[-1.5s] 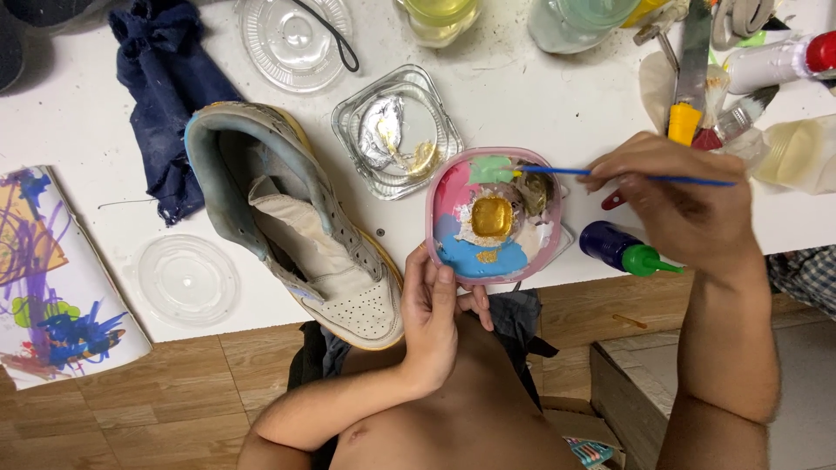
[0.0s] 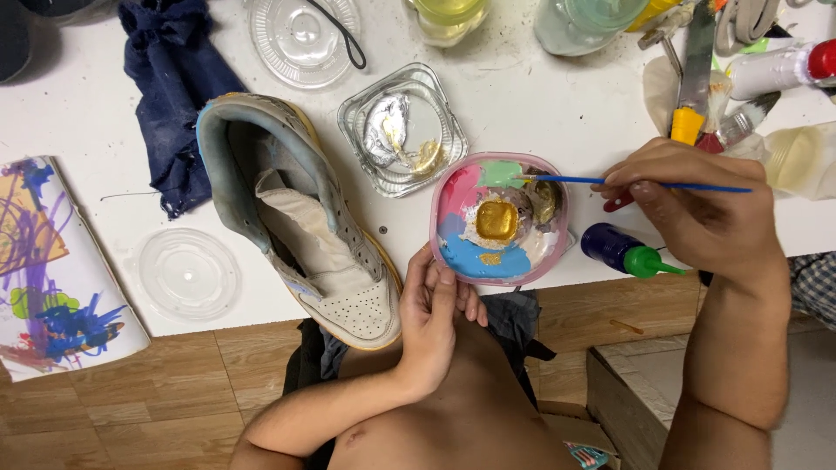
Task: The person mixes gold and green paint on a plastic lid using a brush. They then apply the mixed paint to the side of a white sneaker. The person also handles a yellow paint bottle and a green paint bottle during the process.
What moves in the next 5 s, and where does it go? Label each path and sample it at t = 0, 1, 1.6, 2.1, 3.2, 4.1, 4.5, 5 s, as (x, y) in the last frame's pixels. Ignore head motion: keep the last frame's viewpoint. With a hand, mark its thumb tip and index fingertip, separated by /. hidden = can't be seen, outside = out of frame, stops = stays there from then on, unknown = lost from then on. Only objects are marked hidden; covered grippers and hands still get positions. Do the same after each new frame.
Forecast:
thin blue paintbrush: (631, 183) (638, 188) (643, 189) (637, 188) (644, 188) (650, 191) (654, 189) (633, 186)
right hand: (639, 185)/(619, 176) (645, 189)/(624, 185) (638, 192)/(622, 194) (636, 192)/(619, 189) (635, 194)/(616, 191) (656, 191)/(634, 183) (653, 195)/(628, 183) (637, 191)/(617, 183)

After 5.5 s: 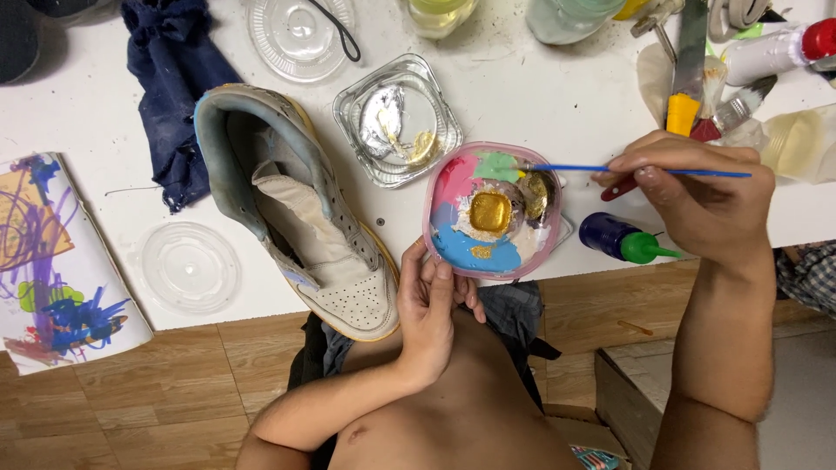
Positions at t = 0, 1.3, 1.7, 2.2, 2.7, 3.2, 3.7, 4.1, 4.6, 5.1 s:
thin blue paintbrush: (626, 170) (612, 168) (611, 164) (619, 159) (603, 165) (600, 169) (616, 169) (620, 170) (614, 159) (613, 173)
right hand: (632, 174)/(614, 164) (624, 169)/(607, 160) (625, 161)/(607, 156) (615, 171)/(599, 161) (613, 170)/(596, 161) (611, 171)/(597, 166) (624, 168)/(604, 163) (626, 169)/(607, 162) (622, 166)/(603, 159) (624, 171)/(605, 169)

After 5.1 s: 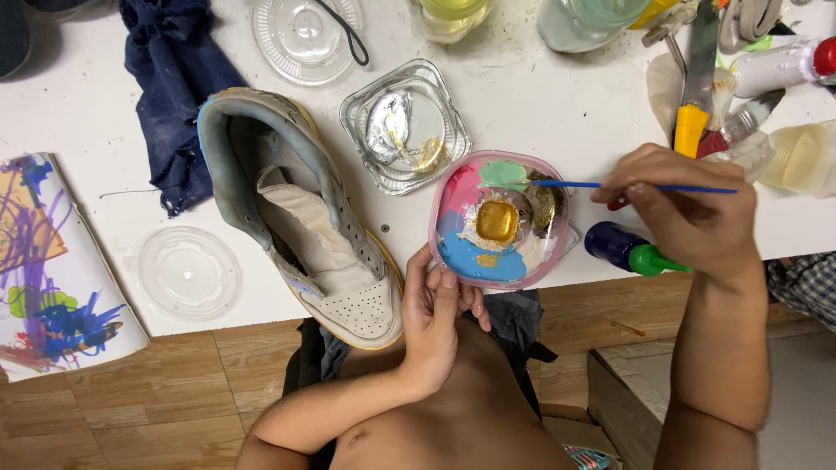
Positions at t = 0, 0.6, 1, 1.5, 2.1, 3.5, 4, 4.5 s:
thin blue paintbrush: (626, 187) (621, 185) (627, 184) (622, 191) (634, 185) (641, 171) (618, 176) (615, 185)

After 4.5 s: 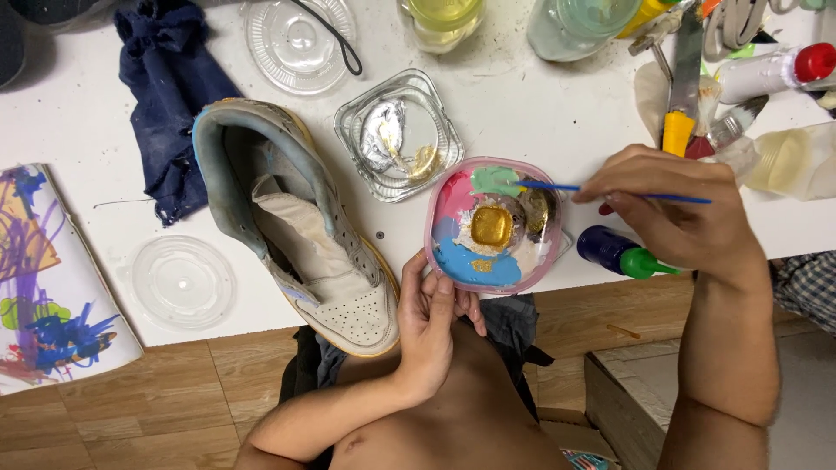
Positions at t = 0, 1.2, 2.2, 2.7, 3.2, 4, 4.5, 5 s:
thin blue paintbrush: (605, 191) (618, 190) (641, 185) (616, 180) (600, 192) (625, 174) stops
right hand: (615, 194)/(597, 190) (627, 188)/(611, 185) (631, 189)/(611, 191) (614, 192)/(593, 188) (609, 199)/(586, 191) (609, 187)/(592, 179) stops

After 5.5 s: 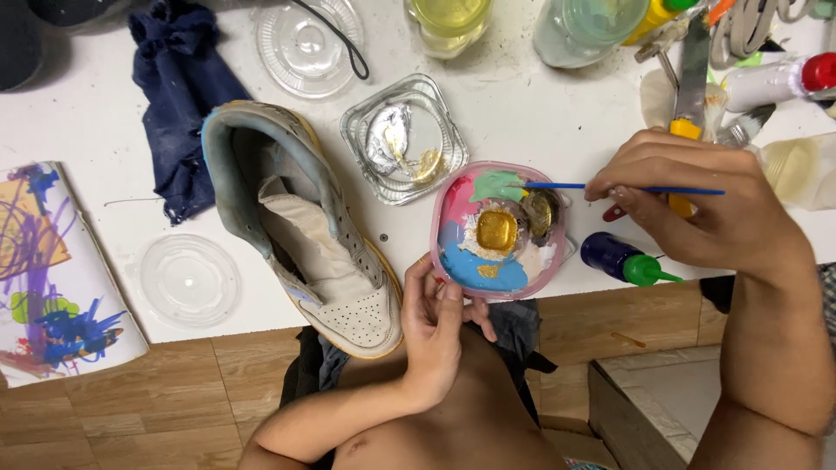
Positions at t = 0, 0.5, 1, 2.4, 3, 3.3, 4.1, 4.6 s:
thin blue paintbrush: (613, 188) (616, 189) (615, 180) (610, 194) (603, 182) (595, 186) (603, 198) (614, 202)
left hand: (454, 286)/(443, 257) (468, 287)/(444, 238) (460, 282)/(440, 235) (459, 289)/(438, 249) stops
right hand: (611, 194)/(594, 187) (615, 197)/(595, 187) (607, 194)/(589, 186) (610, 199)/(590, 198) (598, 191)/(581, 189) (600, 194)/(579, 191) (605, 204)/(584, 200) (619, 203)/(599, 201)

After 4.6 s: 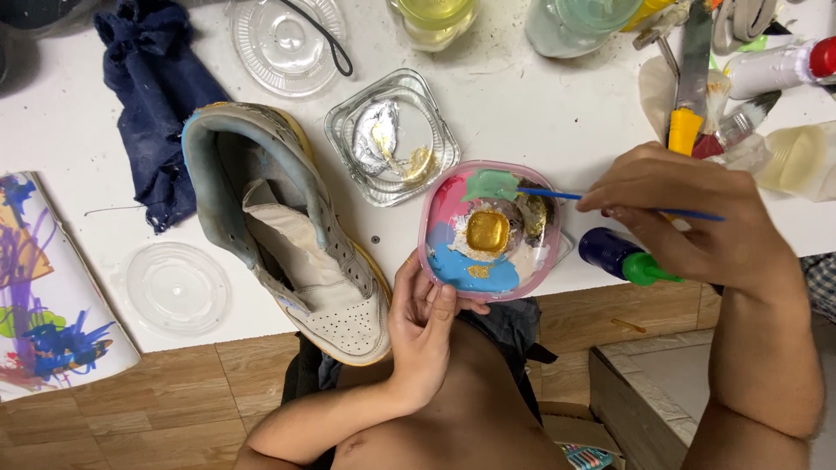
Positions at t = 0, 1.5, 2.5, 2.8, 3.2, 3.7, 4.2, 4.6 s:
thin blue paintbrush: (611, 202) (654, 193) (627, 201) (638, 202) (617, 194) (610, 194) (607, 194) (626, 191)
right hand: (617, 204)/(595, 201) (656, 194)/(633, 191) (631, 210)/(614, 206) (636, 202)/(615, 204) (618, 201)/(595, 201) (617, 200)/(594, 196) (615, 202)/(594, 197) (620, 199)/(601, 194)

